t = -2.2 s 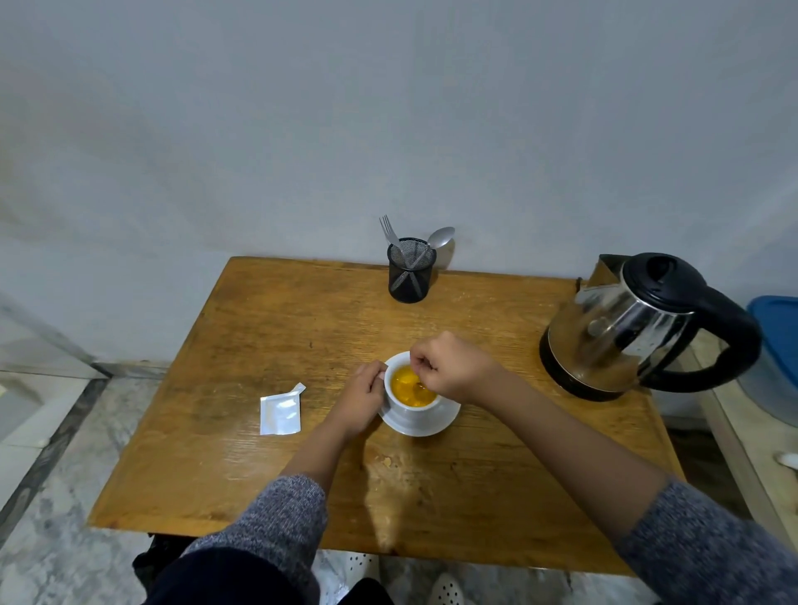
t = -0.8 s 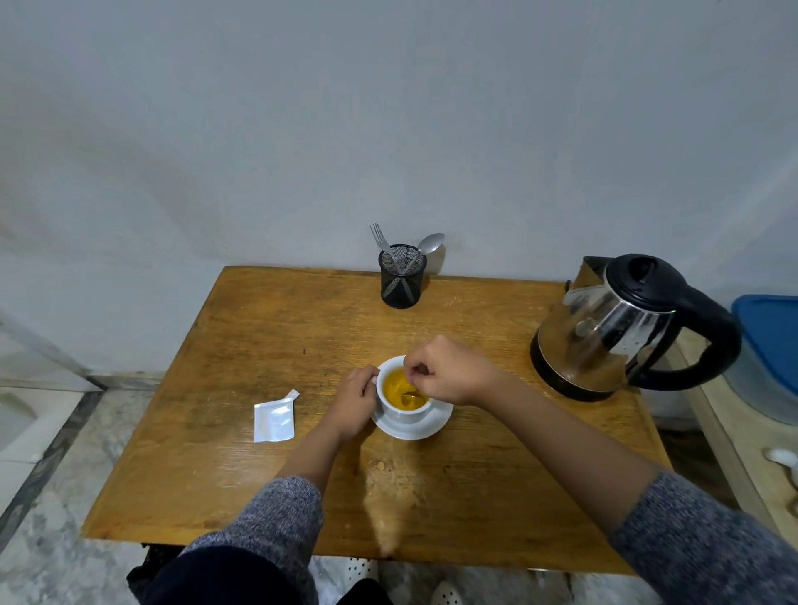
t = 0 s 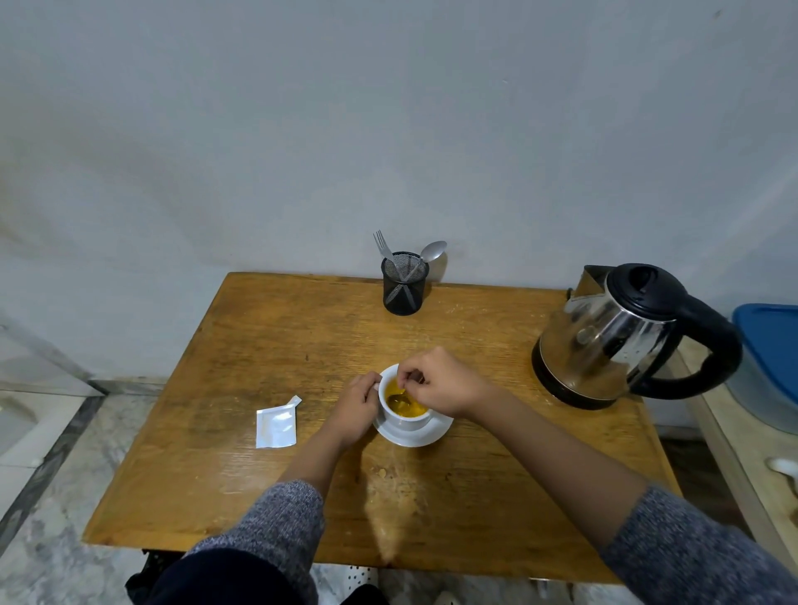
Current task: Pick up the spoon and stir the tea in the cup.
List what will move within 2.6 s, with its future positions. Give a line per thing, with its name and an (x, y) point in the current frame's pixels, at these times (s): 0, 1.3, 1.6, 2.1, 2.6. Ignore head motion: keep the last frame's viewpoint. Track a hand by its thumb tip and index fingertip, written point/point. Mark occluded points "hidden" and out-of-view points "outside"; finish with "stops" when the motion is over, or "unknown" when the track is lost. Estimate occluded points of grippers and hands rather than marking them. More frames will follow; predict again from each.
small metal spoon: (405, 393) (450, 341) (483, 372) (469, 387) (465, 388)
right hand: (407, 381)/(401, 392) (487, 329)/(477, 331) (502, 382)/(499, 377) (478, 435)/(471, 410) (464, 445)/(470, 405)

